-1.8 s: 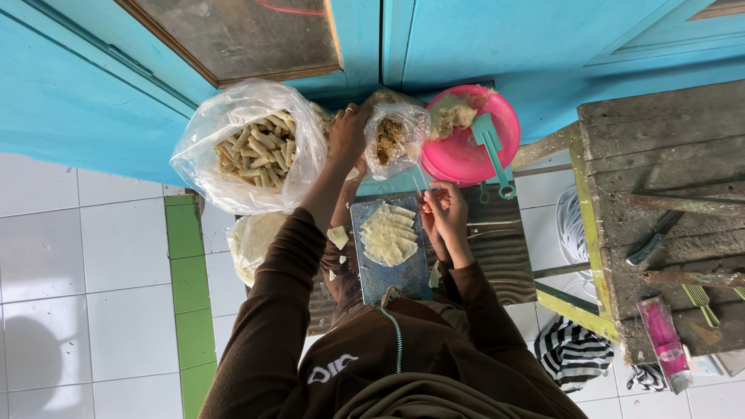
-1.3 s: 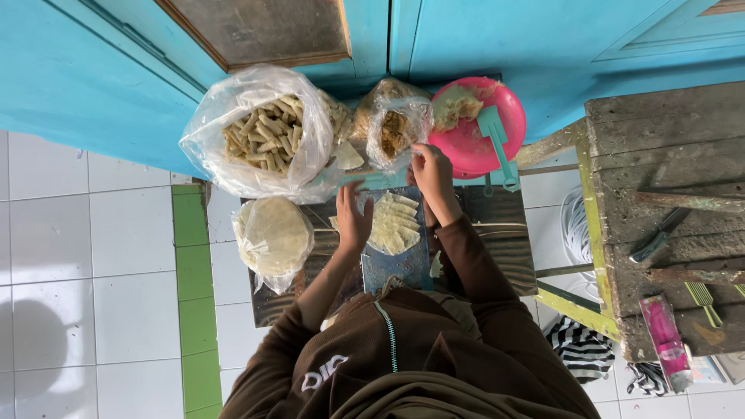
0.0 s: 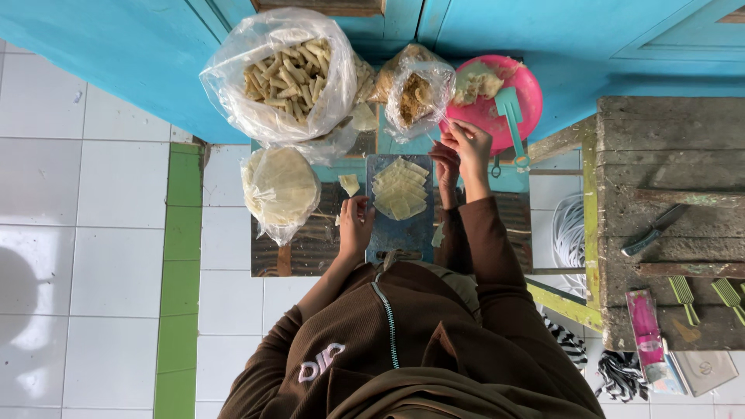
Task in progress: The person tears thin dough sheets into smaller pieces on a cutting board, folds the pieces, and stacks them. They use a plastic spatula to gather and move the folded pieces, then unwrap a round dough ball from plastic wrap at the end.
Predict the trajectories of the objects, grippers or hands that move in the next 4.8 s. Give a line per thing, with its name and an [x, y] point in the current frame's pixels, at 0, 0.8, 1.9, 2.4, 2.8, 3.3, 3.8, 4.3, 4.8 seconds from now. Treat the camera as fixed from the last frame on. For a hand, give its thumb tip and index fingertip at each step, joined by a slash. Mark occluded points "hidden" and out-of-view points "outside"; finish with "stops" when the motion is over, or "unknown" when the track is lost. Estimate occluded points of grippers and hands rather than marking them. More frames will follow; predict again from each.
clear plastic spoon: [426, 120] [416, 212] [417, 218] [426, 145] [425, 138] stops
left hand: [373, 210]/[367, 199] [382, 209]/[375, 207] [386, 229]/[381, 207] [388, 230]/[380, 207] [390, 230]/[385, 203] [388, 226]/[391, 212] [394, 223]/[398, 211] [403, 215]/[403, 212] [403, 217]/[398, 200]
right hand: [452, 122]/[450, 118] [445, 222]/[442, 214] [450, 229]/[445, 223] [458, 168]/[456, 162] [425, 185]/[431, 182] [420, 206]/[429, 206] [416, 203]/[426, 189] [415, 213]/[415, 189] [407, 210]/[413, 195]

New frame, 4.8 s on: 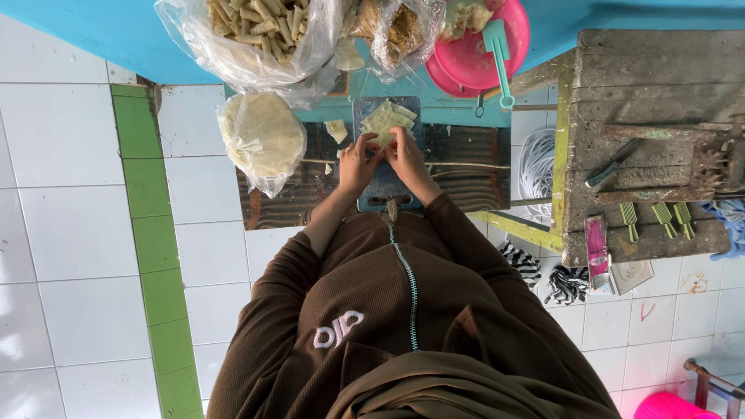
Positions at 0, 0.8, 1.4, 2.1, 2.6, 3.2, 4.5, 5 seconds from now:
clear plastic spoon: [411, 72] [411, 72] [411, 72] [411, 72] [411, 72] [411, 72] [417, 77] [409, 152]
thin dough wrapper piece: [383, 145] [387, 151] [388, 151] [390, 149] [388, 147] [407, 151] hidden hidden
left hand: [382, 156]/[376, 139] [379, 152]/[378, 150] [380, 150]/[380, 147] [383, 149]/[383, 145] [376, 146]/[370, 139] [409, 156]/[407, 142] [386, 163]/[377, 153] [378, 158]/[369, 148]
right hand: [385, 148]/[391, 133] [393, 151]/[394, 147] [389, 156]/[393, 148] [398, 147]/[398, 142] [400, 148]/[398, 142] [421, 152]/[415, 154] [430, 94]/[427, 92] [425, 160]/[421, 157]

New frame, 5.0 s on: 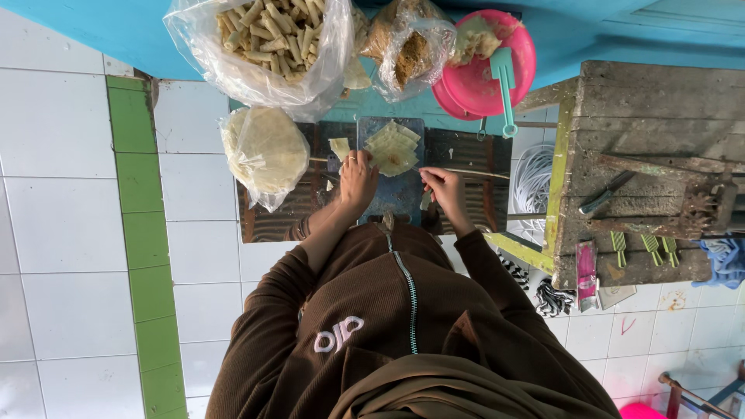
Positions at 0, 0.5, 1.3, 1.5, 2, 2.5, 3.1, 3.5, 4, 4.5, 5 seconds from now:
clear plastic spoon: [409, 166] [407, 168] [412, 95] stops
left hand: [377, 168]/[369, 158] [379, 169]/[375, 158] [383, 180]/[377, 156] [381, 178]/[380, 162] [381, 172]/[385, 166] [384, 165]/[384, 162] stops
right hand: [424, 172]/[420, 170] [424, 175]/[423, 167] [417, 139]/[427, 136] [409, 166]/[421, 161] [398, 167]/[402, 155] [390, 175]/[392, 163] [392, 163]/[401, 158] [391, 163]/[399, 157] [390, 160]/[398, 154] [399, 164]/[397, 159] [394, 161]/[397, 158]

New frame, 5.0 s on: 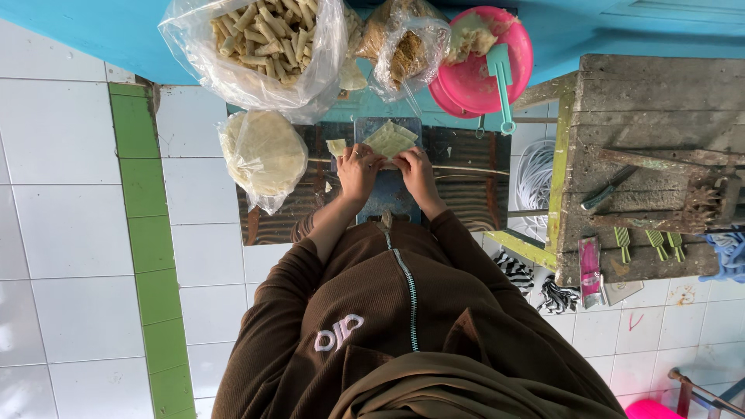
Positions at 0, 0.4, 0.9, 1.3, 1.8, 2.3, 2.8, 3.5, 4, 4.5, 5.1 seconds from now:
thin dough wrapper piece: [390, 163] [391, 164] [393, 158] [392, 161] [393, 153] [394, 145] [341, 63] hidden hidden hidden hidden
left hand: [383, 163]/[381, 158] [385, 158]/[380, 154] [387, 153]/[381, 150] [386, 156]/[384, 154] [388, 144]/[380, 141] [384, 157]/[378, 148] [381, 155]/[390, 171] [349, 149]/[399, 158] [357, 160]/[404, 166] [347, 166]/[391, 166] [358, 160]/[394, 164]
right hand: [394, 160]/[398, 157] [397, 160]/[397, 156] [397, 150]/[404, 145] [398, 158]/[398, 153] [401, 150]/[401, 145] [413, 147]/[407, 136] [374, 81]/[371, 67] [384, 183]/[387, 149] [386, 189]/[388, 159] [379, 194]/[379, 178] [378, 193]/[377, 181]

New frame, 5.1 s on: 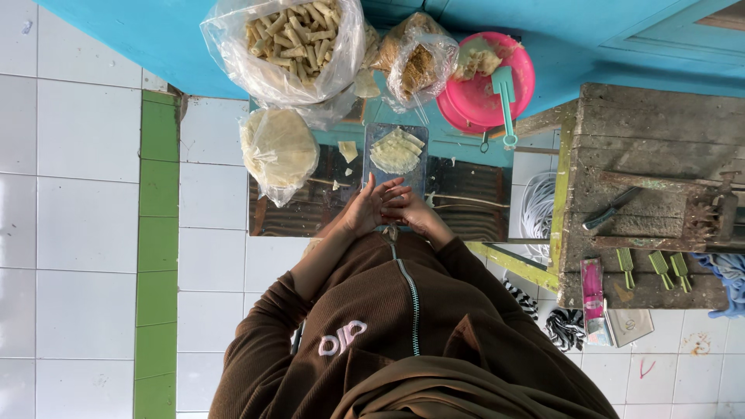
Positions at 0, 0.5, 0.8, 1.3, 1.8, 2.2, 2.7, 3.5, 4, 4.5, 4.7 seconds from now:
clear plastic spoon: [419, 107] [418, 101] [417, 101] [428, 89] [428, 93] [427, 95] [425, 93] [422, 140] [408, 174] stops
left hand: [367, 173]/[402, 180] [381, 165]/[375, 156] [385, 177]/[379, 169] [388, 180]/[383, 171] [391, 179]/[386, 170] [392, 178]/[386, 167] [392, 176]/[386, 166] [396, 183]/[385, 162] [402, 180]/[385, 158] stops
right hand: [384, 209]/[384, 197] [418, 120]/[426, 113] [419, 120]/[424, 117] [433, 110]/[439, 110] [435, 104]/[437, 105] [442, 107]/[441, 105] [438, 103]/[438, 97] [446, 154]/[442, 151] [430, 180]/[427, 175] stops

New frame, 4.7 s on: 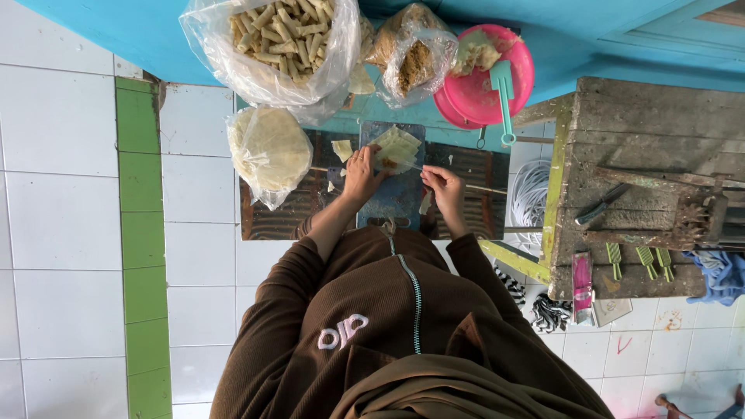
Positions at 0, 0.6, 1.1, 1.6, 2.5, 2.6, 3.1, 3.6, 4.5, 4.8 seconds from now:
clear plastic spoon: [403, 165] [428, 93] [418, 105] stops
left hand: [391, 171]/[377, 147] [385, 175]/[377, 149] [380, 178]/[383, 167] [384, 175]/[387, 167] [386, 166]/[387, 162] [385, 168]/[387, 164] [388, 162]/[385, 159] [385, 167]/[387, 163] [391, 158]/[386, 155] [391, 152]/[383, 145]
right hand: [426, 172]/[424, 167] [425, 99]/[439, 85] [405, 167]/[415, 165] [398, 166]/[402, 156] [393, 163]/[401, 160] [397, 165]/[399, 162] [397, 160]/[399, 158] [397, 167]/[399, 163] [400, 157]/[405, 152] [402, 158]/[400, 152]

